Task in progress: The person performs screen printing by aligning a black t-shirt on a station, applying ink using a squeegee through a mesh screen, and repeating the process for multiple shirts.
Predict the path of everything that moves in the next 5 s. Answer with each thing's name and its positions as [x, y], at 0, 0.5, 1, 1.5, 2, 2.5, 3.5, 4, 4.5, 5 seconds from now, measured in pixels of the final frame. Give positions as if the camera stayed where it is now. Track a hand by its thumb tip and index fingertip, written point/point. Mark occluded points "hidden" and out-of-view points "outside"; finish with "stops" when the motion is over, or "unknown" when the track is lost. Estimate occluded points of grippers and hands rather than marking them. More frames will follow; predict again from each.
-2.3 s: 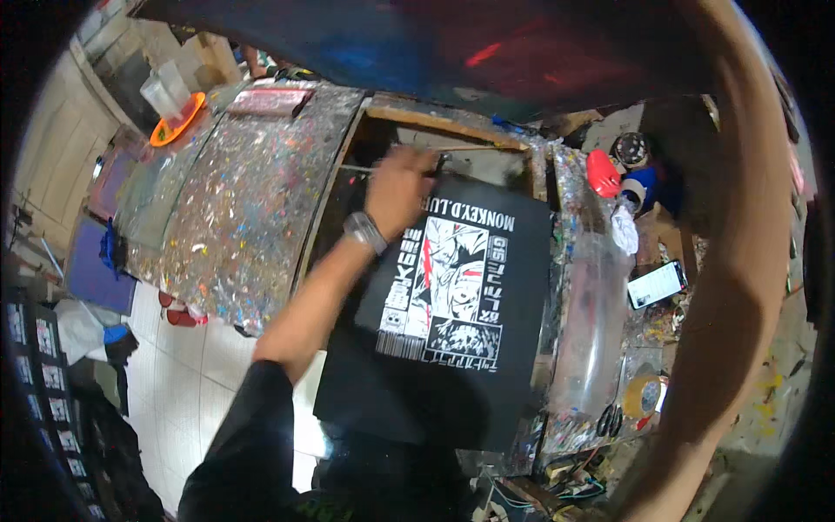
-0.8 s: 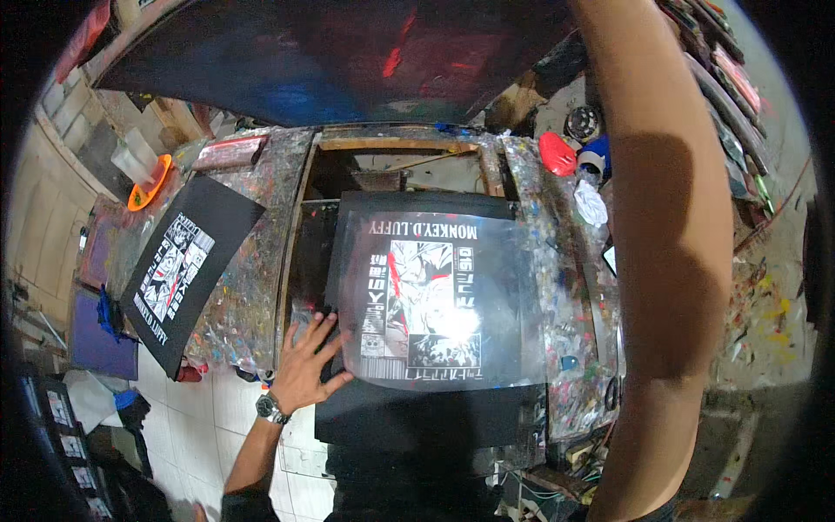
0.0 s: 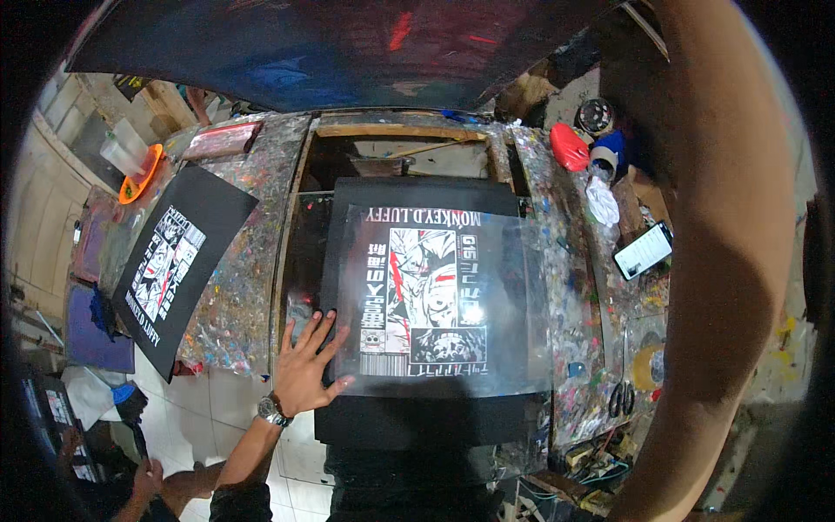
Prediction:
wooden screen printing frame: hidden hidden [338, 52] [346, 259] [361, 248] [356, 250] [347, 262] [300, 67] [360, 31] [310, 43]
squeegee: hidden hidden hidden [384, 329] [398, 213] [388, 281] [395, 364] hidden hidden hidden
clear plastic sheet: [444, 303] [436, 299] [445, 304] [533, 291] [533, 291] [533, 291] [533, 291] [523, 305] [616, 293] [616, 293]
black printed fabric: [428, 307] [420, 309] [394, 432] [394, 432] [394, 432] [394, 432] [394, 432] [394, 432] [420, 302] [182, 298]
left hand: [352, 379]/[344, 329] [354, 382]/[342, 328] [367, 371]/[355, 331] [308, 371]/[297, 362] [352, 396]/[325, 379] [350, 399]/[325, 387] [329, 396]/[302, 375] [504, 391]/[502, 349] [338, 170]/[337, 166] [97, 342]/[78, 340]

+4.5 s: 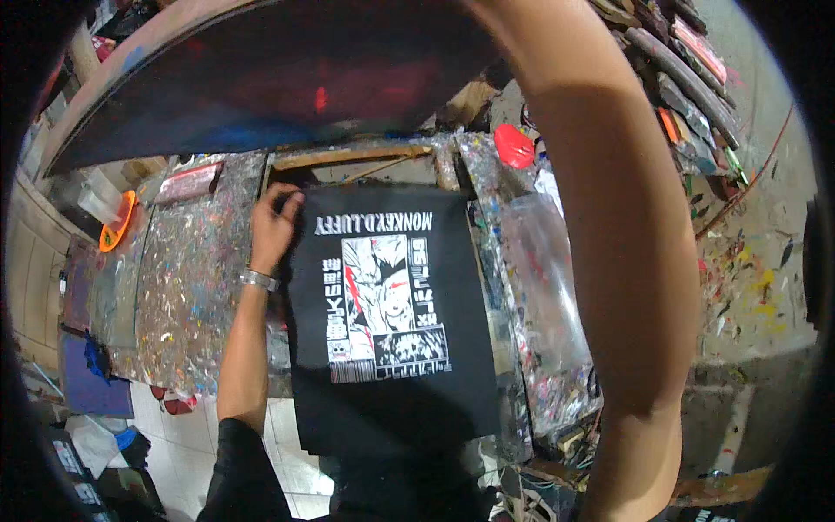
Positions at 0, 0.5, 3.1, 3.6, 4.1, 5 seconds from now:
wooden screen printing frame: [280, 85] [245, 99] hidden [257, 89] [333, 272] [330, 279]
squeegee: hidden hidden hidden hidden [351, 344] [370, 378]
clear plastic sheet: [545, 281] [545, 281] [408, 309] [458, 300] [517, 296] [517, 296]
black printed fabric: [385, 313] [171, 332] hidden hidden hidden hidden
black printed fabric: hidden [362, 342] [389, 329] [383, 434] stops
left hand: [298, 199]/[297, 195] [97, 377]/[79, 376] [337, 402]/[319, 350] [403, 367]/[401, 324] [305, 400]/[284, 385] [320, 411]/[297, 392]

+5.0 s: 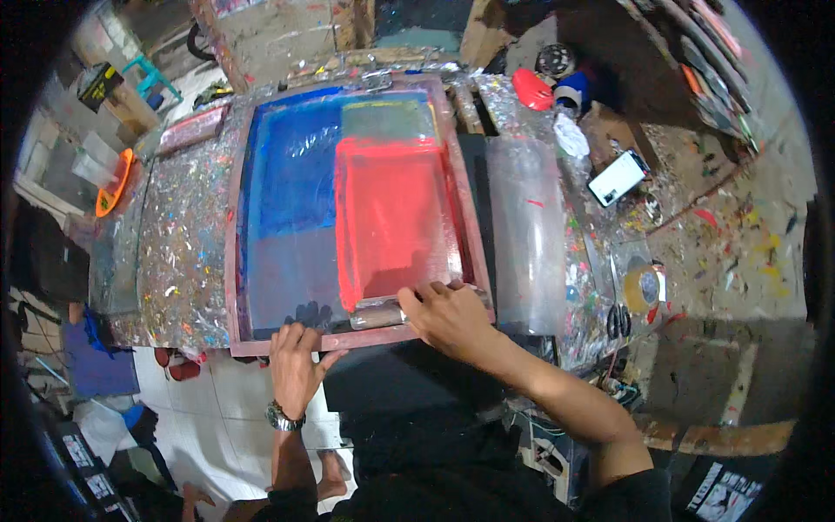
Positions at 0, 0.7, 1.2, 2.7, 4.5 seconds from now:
wooden screen printing frame: [350, 211] [260, 25] outside outside [322, 7]
squeegee: [398, 313] outside hidden hidden hidden
clear plastic sheet: [526, 238] [495, 233] [614, 224] [444, 240] [439, 247]
black printed fabric: hidden hidden hidden [431, 253] [424, 368]
left hand: [342, 356]/[317, 337] [504, 342]/[498, 290] [331, 151]/[327, 136] [364, 338]/[349, 289] [358, 314]/[345, 281]
right hand: [405, 310]/[415, 292] outside unknown

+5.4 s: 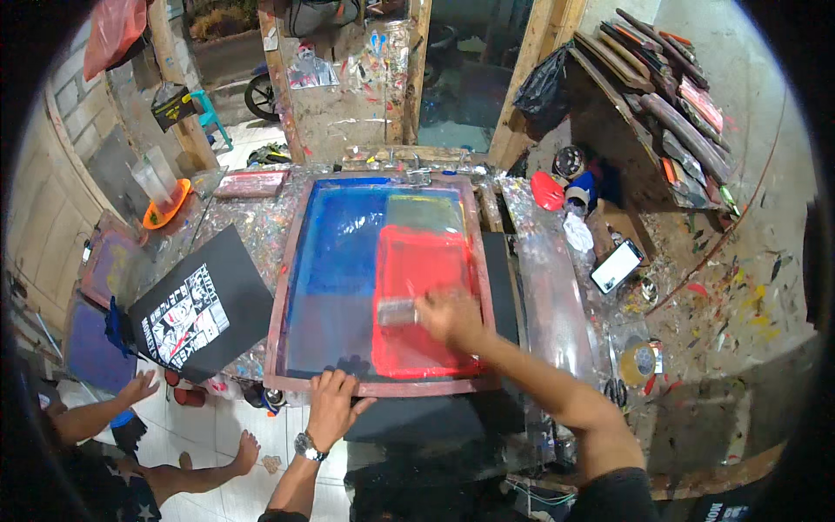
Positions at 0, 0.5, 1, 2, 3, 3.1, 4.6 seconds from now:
wooden screen printing frame: [381, 278] [379, 274] [380, 277] [400, 256] [391, 94] [370, 90] [378, 273]
squeegee: [411, 311] [416, 219] [413, 307] [440, 293] hidden hidden [420, 219]
black printed fabric: [437, 418] [437, 418] [437, 418] [437, 418] [266, 317] [235, 315] [178, 273]
left hand: [371, 399]/[353, 386] [370, 404]/[354, 390] [370, 398]/[354, 387] [375, 349]/[347, 333] [198, 331]/[196, 329] [168, 343]/[164, 340] [363, 401]/[355, 385]
right hand: [421, 314]/[424, 303] [419, 230]/[428, 212] [417, 318]/[430, 298] [419, 310]/[467, 279] outside/[460, 2] outside [425, 233]/[432, 213]

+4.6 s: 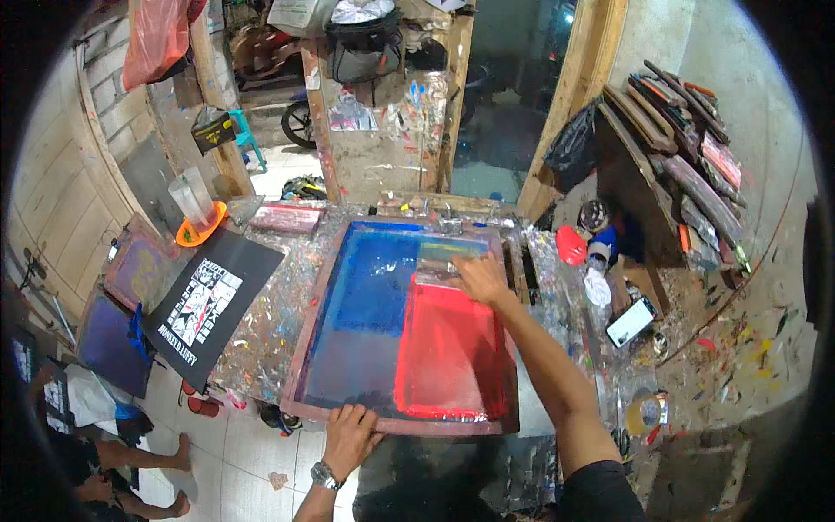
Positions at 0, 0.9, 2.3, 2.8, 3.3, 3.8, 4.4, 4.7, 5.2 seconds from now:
wooden screen printing frame: [404, 322] [395, 327] [401, 334] [397, 344] [262, 338] [243, 335] [235, 346] stops
squeegee: [446, 273] hidden [262, 409] stops
clear plastic sheet: hidden hidden [522, 373] [492, 372] [460, 370] stops
left hand: [380, 437]/[374, 423] [393, 430]/[390, 412] [359, 439]/[338, 418] [374, 446]/[362, 430] [263, 451]/[232, 439] [227, 435]/[197, 419] [344, 488]/[328, 485] [333, 443]/[321, 432] [316, 453]/[296, 441]
right hand: [450, 286]/[458, 266] [476, 202]/[486, 204] [498, 332]/[511, 335] [484, 383]/[493, 371] [340, 367]/[345, 348] [296, 347]/[302, 323] [427, 482]/[429, 460] [439, 500]/[446, 472] [422, 515]/[429, 489]

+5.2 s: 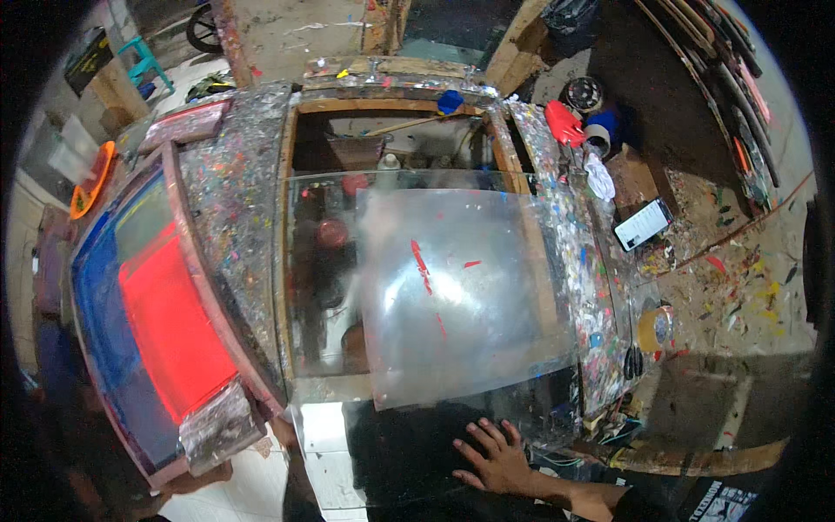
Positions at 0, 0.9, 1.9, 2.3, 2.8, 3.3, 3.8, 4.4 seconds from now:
clear plastic bottle: hidden [406, 430] [296, 497] [289, 413] hidden hidden hidden hidden
left hand: [300, 411]/[275, 404] [426, 373]/[372, 343] [316, 499]/[272, 485] [302, 404]/[280, 391] [306, 389]/[282, 377] [235, 444]/[215, 446] [273, 254]/[238, 241] [269, 261]/[236, 254]
right hand: [456, 475]/[455, 443] [445, 459]/[446, 428] [426, 382]/[421, 320] [414, 283]/[435, 225] [446, 345]/[469, 287] [430, 362]/[432, 300] [395, 337]/[405, 272] [499, 272]/[500, 234]

